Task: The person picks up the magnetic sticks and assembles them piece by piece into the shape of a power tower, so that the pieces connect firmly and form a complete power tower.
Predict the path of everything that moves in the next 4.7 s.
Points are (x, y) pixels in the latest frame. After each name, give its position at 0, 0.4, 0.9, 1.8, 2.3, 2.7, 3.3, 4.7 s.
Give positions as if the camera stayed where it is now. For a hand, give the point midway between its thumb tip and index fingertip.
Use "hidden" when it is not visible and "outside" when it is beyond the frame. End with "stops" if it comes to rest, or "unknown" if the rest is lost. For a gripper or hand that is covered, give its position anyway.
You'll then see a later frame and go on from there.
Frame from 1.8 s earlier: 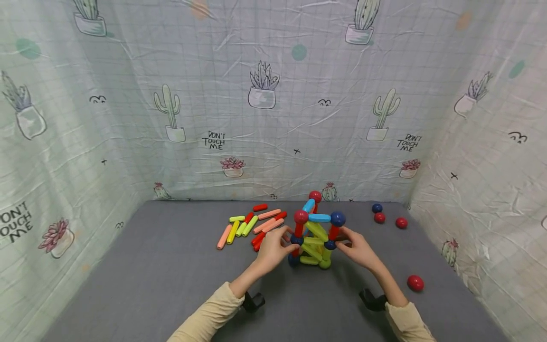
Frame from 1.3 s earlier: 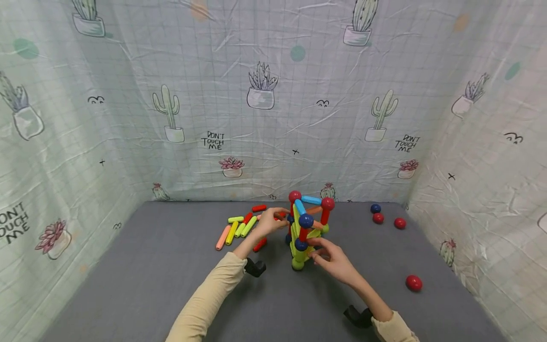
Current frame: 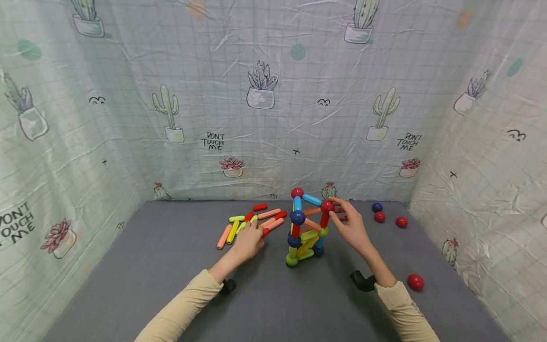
short red magnetic stick: (289, 222) (308, 207) (317, 211) stops
short red magnetic stick: (265, 232) (265, 232) (265, 232) (265, 232) (279, 204) (288, 186) (302, 178) (302, 178)
left hand: (263, 235) (308, 208) (315, 212) (253, 228) (263, 227) (289, 186) (293, 178) (242, 227)
right hand: (328, 206) (327, 207) (328, 207) (323, 223) stops

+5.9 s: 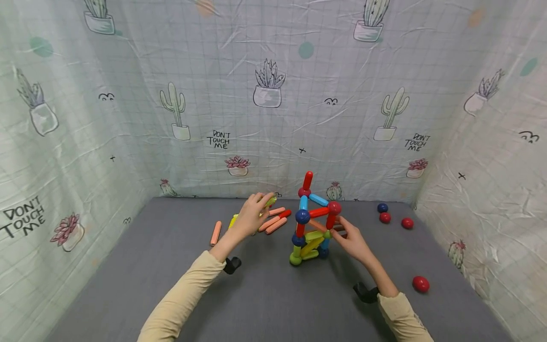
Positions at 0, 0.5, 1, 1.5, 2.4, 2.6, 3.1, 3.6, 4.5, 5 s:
short lime magnetic stick: (270, 202) (335, 191) (336, 196) stops
short red magnetic stick: (252, 215) (252, 215) (252, 215) hidden hidden hidden (290, 190) (304, 203) stops
left hand: (272, 203) (335, 191) (329, 190) (264, 194) (250, 216) (250, 217) (291, 194) (307, 204) stops
right hand: (328, 226) (328, 225) (330, 225) (329, 225) (329, 225) (329, 225) (329, 225) (329, 225) (401, 265) (412, 282)

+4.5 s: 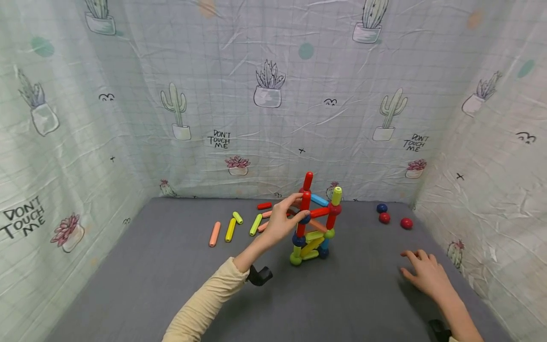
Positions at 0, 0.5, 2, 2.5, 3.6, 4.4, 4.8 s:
red magnetic ball: (419, 284) (418, 284) (311, 168) stops
red magnetic ball: (385, 218) (385, 218) (385, 218) hidden (340, 183) stops
right hand: (400, 265) (411, 282) (355, 170) (381, 213) (338, 185) (403, 218) (403, 229)

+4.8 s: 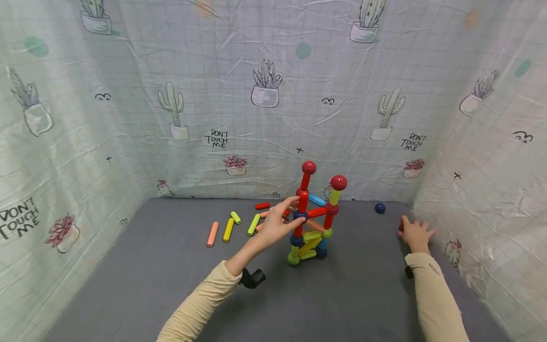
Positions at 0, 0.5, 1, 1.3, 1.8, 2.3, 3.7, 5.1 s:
red magnetic ball: (402, 225) (387, 176) (304, 186) stops
long salmon magnetic stick: (212, 234) (212, 234) (212, 234) (212, 234) (213, 231) (214, 229) (323, 167) (325, 188)
left hand: (303, 209) (302, 206) (301, 205) (296, 205) (235, 218) (212, 233) (321, 163) (323, 181)
right hand: (401, 229) (387, 178) (305, 188) (344, 171) (331, 199) (330, 198) (335, 195) (335, 194)

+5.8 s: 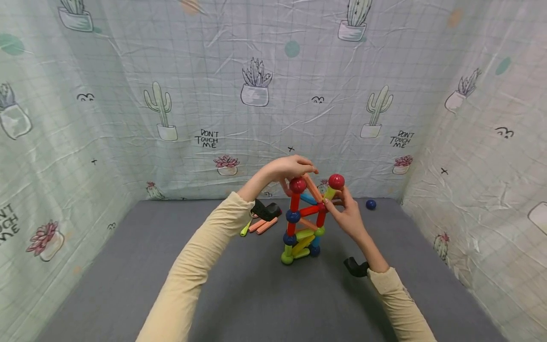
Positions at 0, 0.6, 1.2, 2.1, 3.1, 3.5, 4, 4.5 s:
long yellow magnetic stick: hidden hidden hidden (221, 230) (282, 190) (317, 194) (317, 202) (313, 199)
left hand: (314, 172) (302, 165) (300, 166) (225, 221) (282, 189) (312, 195) (314, 196) (307, 187)

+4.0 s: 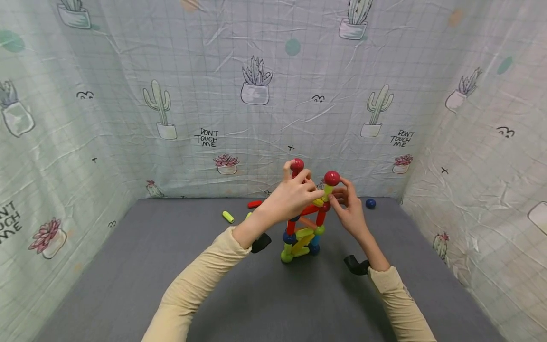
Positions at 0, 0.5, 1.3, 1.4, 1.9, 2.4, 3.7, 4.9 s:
long lime magnetic stick: (246, 225) (246, 225) (246, 225) (246, 225) (246, 225) (246, 225) (247, 223) (285, 189)
left hand: (314, 196) (307, 186) (306, 191) (300, 191) (250, 206) (235, 211) (245, 224) (288, 187)

